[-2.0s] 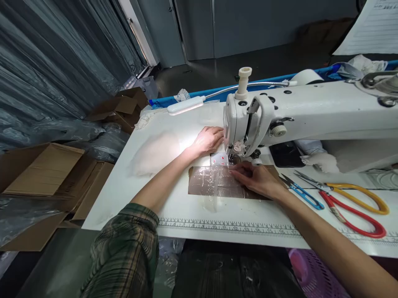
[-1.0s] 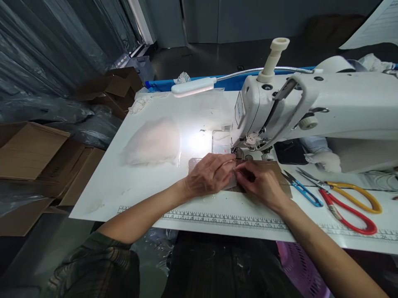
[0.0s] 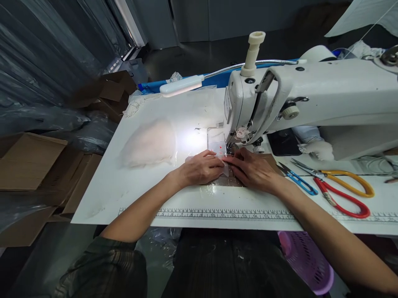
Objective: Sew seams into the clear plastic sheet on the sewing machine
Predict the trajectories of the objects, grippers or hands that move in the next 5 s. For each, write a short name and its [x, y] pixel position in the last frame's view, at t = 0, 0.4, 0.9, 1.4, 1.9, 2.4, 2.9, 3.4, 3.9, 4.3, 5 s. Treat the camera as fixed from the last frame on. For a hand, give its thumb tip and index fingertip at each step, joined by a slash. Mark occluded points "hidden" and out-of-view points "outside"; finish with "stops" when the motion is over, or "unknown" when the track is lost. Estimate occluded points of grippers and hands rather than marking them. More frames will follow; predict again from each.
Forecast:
sheer translucent sheet piece: [221, 167] [222, 167] [223, 167] [222, 169] [222, 166] [221, 167] [222, 167] [220, 163] [220, 161] [221, 161] [220, 158]
left hand: [222, 173]/[222, 174] [222, 171]/[223, 172] [222, 172]/[224, 173] [223, 171]/[221, 172] [221, 170]/[220, 170] [221, 165]/[223, 160] [225, 166]/[225, 159] [224, 162]/[227, 154] [225, 160]/[227, 153] [226, 161]/[227, 155] [222, 171]/[225, 172]
right hand: [232, 169]/[222, 158] [237, 168]/[224, 161] [237, 168]/[224, 163] [242, 167]/[228, 162] [237, 178]/[226, 171] [237, 178]/[226, 171] [237, 177]/[227, 170] [235, 173]/[227, 164] stops

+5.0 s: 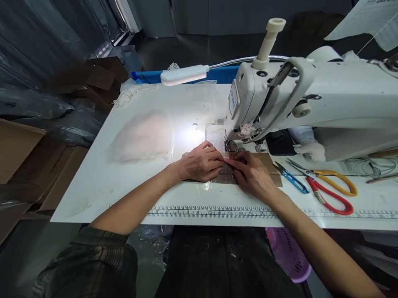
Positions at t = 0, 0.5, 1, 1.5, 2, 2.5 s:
left hand: [221, 168]/[223, 169] [220, 172]/[225, 170] [222, 173]/[223, 172] [221, 176]/[220, 171] [219, 173]/[224, 165] [219, 169]/[223, 161]

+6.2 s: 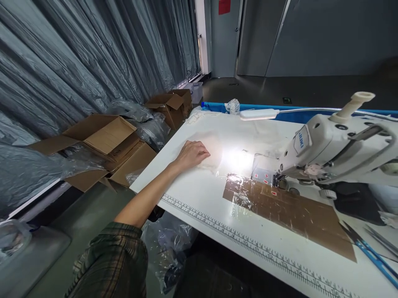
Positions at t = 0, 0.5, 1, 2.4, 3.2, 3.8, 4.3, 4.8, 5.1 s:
sheer translucent sheet piece: [205, 151] [210, 156] [257, 196] [269, 205] [273, 202] [255, 184] [263, 191] [265, 192] [264, 187]
left hand: [209, 155]/[208, 157] [217, 159]/[213, 162] [255, 205]/[253, 198] [269, 192]/[271, 193] [270, 187]/[268, 190] [273, 172]/[277, 167] [266, 202]/[262, 199] [267, 196]/[266, 196] [265, 200]/[266, 201]

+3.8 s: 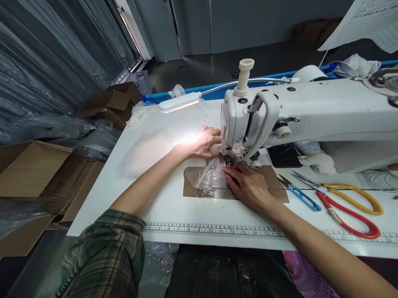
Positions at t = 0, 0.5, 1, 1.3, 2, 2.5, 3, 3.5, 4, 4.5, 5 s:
sheer translucent sheet piece: [210, 173] [217, 178] [218, 178] [217, 174] stops
left hand: [222, 156]/[225, 149] [220, 188]/[218, 186] [219, 183]/[220, 182] [220, 187]/[221, 187] [221, 190]/[221, 187] [220, 188]/[220, 188] stops
right hand: [229, 177]/[223, 172] [232, 178]/[223, 172] [239, 194]/[224, 186] [239, 181]/[226, 175] [235, 181]/[224, 172] [239, 179]/[227, 170] [235, 180]/[225, 172] [237, 180]/[226, 171] [236, 182]/[225, 173] [239, 181]/[227, 173] [239, 183]/[226, 176]

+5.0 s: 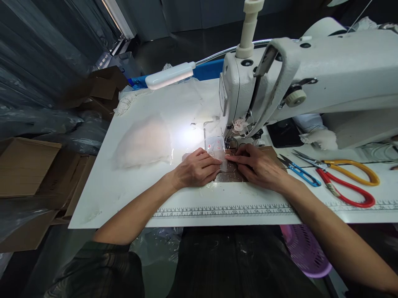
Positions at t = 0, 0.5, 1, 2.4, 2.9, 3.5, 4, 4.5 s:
left hand: [219, 170]/[220, 170] [221, 180]/[220, 161] [219, 174]/[218, 157] [223, 155]/[222, 145] [223, 155]/[225, 145] [220, 165]/[222, 165] [221, 165]/[220, 167] [219, 172]/[223, 168]
right hand: [239, 166]/[225, 160] [236, 171]/[224, 168] [237, 171]/[223, 167] [237, 164]/[225, 159] stops

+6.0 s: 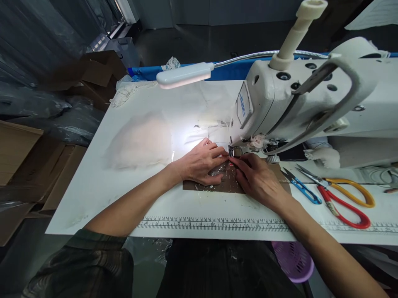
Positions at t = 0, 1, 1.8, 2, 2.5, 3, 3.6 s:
sheer translucent sheet piece: [221, 151] [220, 145] [218, 117] [217, 110] stops
sheer translucent sheet piece: hidden hidden hidden hidden [148, 148] [190, 163] [214, 176]
left hand: [224, 176]/[227, 164] [226, 171]/[225, 155] unknown

